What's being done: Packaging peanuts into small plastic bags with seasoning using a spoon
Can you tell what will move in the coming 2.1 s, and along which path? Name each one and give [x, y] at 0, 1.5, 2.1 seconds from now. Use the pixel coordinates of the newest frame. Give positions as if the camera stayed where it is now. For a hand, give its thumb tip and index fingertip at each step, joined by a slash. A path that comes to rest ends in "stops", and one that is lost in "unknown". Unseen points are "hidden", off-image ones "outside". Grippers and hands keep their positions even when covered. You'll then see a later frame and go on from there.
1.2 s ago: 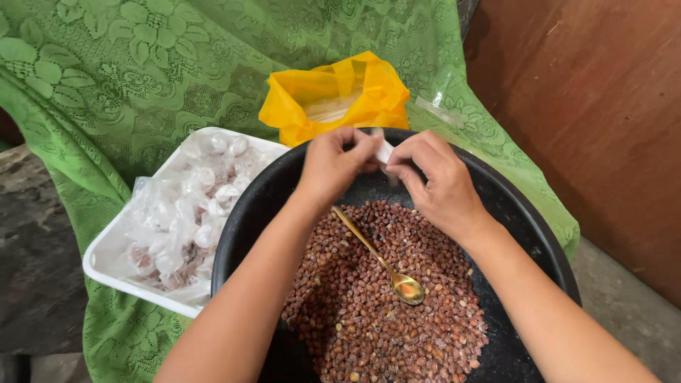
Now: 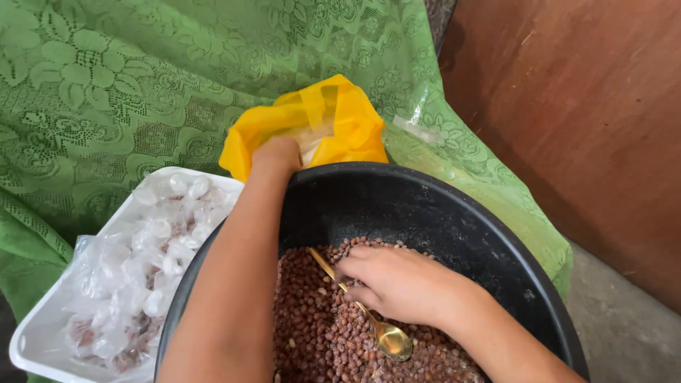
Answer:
empty clear plastic bag: hidden [319, 136] [357, 240]
left hand: [296, 163]/[292, 156] [320, 117]/[334, 110] [291, 234]/[299, 235]
right hand: [350, 296]/[348, 286] [388, 192]/[393, 149] [408, 222]/[404, 214]

